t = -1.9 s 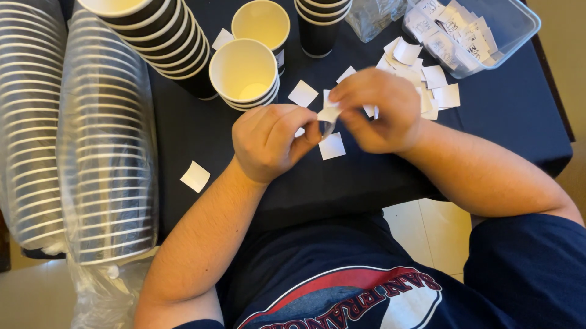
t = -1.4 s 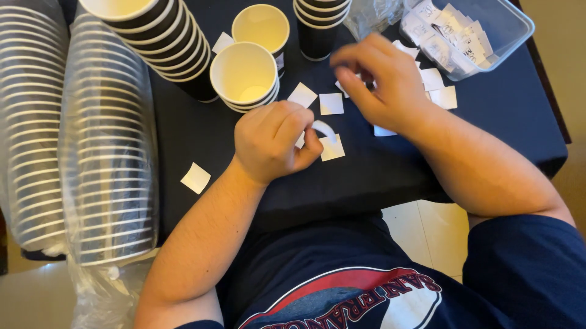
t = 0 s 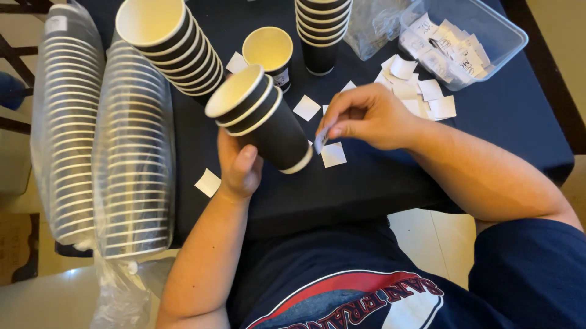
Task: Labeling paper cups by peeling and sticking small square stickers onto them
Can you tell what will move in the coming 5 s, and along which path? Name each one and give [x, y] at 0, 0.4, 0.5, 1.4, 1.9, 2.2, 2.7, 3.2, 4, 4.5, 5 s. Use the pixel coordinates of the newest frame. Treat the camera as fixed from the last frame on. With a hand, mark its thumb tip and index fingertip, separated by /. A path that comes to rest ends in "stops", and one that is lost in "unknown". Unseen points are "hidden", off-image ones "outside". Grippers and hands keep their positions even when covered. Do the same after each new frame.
black paper cup: [277, 133] [294, 147] [290, 145] [295, 131] [293, 131] [294, 134] [298, 138] [300, 142] [290, 179] [303, 199] [269, 35]
black paper cup: [252, 110] [289, 109] [287, 110] [292, 100] [288, 101] [292, 105] [300, 112] [300, 114] [289, 151] [378, 91] [362, 75]
black paper cup: [237, 93] [286, 93] [283, 93] [287, 81] [283, 81] [288, 84] [297, 90] [299, 91] [287, 126] [429, 57] [417, 65]
square white logo sticker: [321, 138] [324, 158] [327, 161] [313, 138] [309, 136] [311, 137] [309, 139] [309, 147] [292, 183] [301, 227] hidden
left hand: [254, 148]/[232, 87] [288, 144]/[279, 98] [293, 144]/[278, 99] [268, 115]/[296, 100] [262, 121]/[285, 96] [267, 122]/[285, 95] [273, 127]/[284, 96] [271, 128]/[287, 101] [268, 171]/[289, 149] [295, 217]/[311, 170] [288, 56]/outside
right hand: [322, 137]/[318, 126] [327, 152]/[323, 150] [333, 152]/[330, 151] [318, 136]/[319, 116] [315, 134]/[335, 122] [310, 135]/[336, 134] [298, 150]/[302, 142] [309, 150]/[299, 142] [330, 201]/[313, 148] [418, 96]/[398, 31] [386, 93]/[423, 17]

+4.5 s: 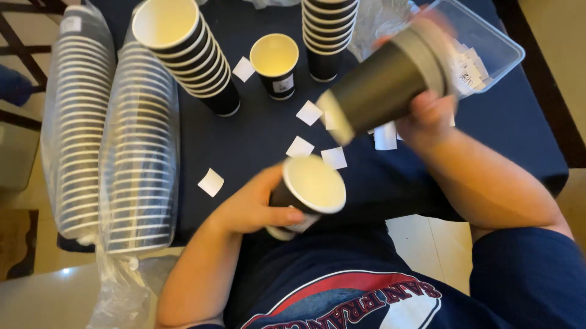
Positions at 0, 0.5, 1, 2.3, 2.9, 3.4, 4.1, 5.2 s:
black paper cup: [305, 195] [277, 35] [269, 48] stops
black paper cup: [380, 91] [365, 75] [341, 117] [260, 120] stops
black paper cup: [430, 60] [418, 66] [361, 98] [377, 44] stops
square white logo sticker: [302, 222] hidden hidden hidden [350, 100] hidden hidden hidden
square white logo sticker: [345, 91] [345, 91] [345, 91] [345, 91] [349, 99] [344, 101] [299, 174] [292, 181]
left hand: [297, 211]/[313, 168] [294, 57]/[245, 1] [352, 163]/[313, 83] [280, 161]/[223, 127] [317, 188]/[317, 169] [313, 184]/[312, 170] [294, 169]/[290, 170] [294, 168]/[292, 171]
right hand: [419, 97]/[401, 35] [388, 93]/[425, 21] [354, 133]/[355, 61] [353, 70]/[359, 64] [358, 100]/[355, 90] [359, 110]/[364, 106] [308, 174]/[300, 167] [306, 173]/[299, 167]

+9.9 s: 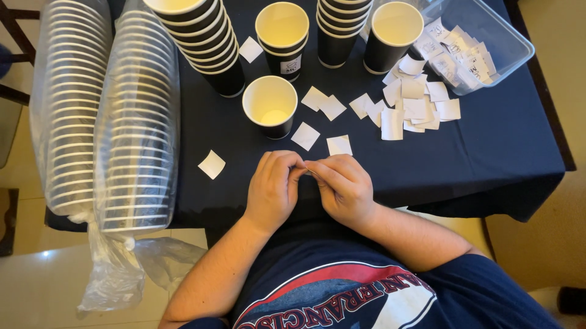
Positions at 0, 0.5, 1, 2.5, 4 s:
right hand: [314, 166]/[307, 165] [314, 166]/[305, 164] [314, 167]/[304, 166] [324, 164]/[305, 168] [327, 163]/[304, 170]

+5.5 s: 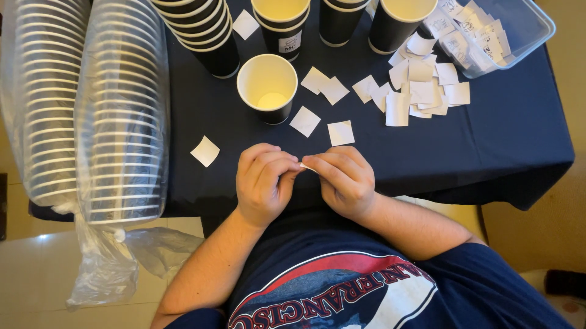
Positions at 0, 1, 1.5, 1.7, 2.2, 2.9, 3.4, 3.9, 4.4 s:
right hand: [321, 158]/[304, 160] [319, 161]/[304, 161] [309, 173]/[301, 167] [310, 173]/[302, 167] [308, 174]/[303, 166] [307, 173]/[302, 166] [308, 173]/[302, 165] [311, 167]/[302, 161] [308, 192]/[300, 163]

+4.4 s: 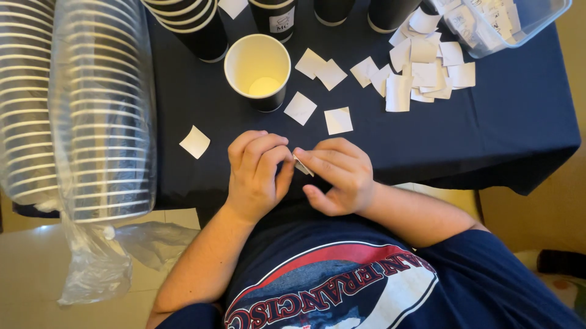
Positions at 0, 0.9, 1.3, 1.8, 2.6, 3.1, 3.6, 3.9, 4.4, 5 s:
black paper cup: [258, 72] [258, 72] [258, 72] [258, 72] [258, 72] [258, 72] [258, 72] [260, 83] [295, 137] [289, 136]
square white logo sticker: [303, 165] [304, 168] [306, 179] [295, 146] [305, 142] [315, 146] [316, 140] [317, 141] [323, 162] [332, 181]
white sticker backing paper: hidden hidden [307, 180] [343, 101] [397, 65] stops
left hand: [296, 155]/[288, 155] [304, 164]/[297, 164] [302, 166]/[294, 164] [284, 161]/[277, 164] [296, 160]/[287, 163] [302, 156]/[294, 158] [285, 110]/[207, 72] [270, 107]/[226, 72] [267, 138]/[276, 94] [293, 154]/[283, 108]
right hand: [304, 184]/[295, 154] [305, 167]/[299, 163] [305, 168]/[300, 166] [354, 107]/[362, 105] [317, 137]/[313, 127] [319, 139]/[312, 133] [325, 132]/[319, 128] [322, 136]/[315, 127] [323, 160]/[318, 156] [328, 179]/[320, 176]

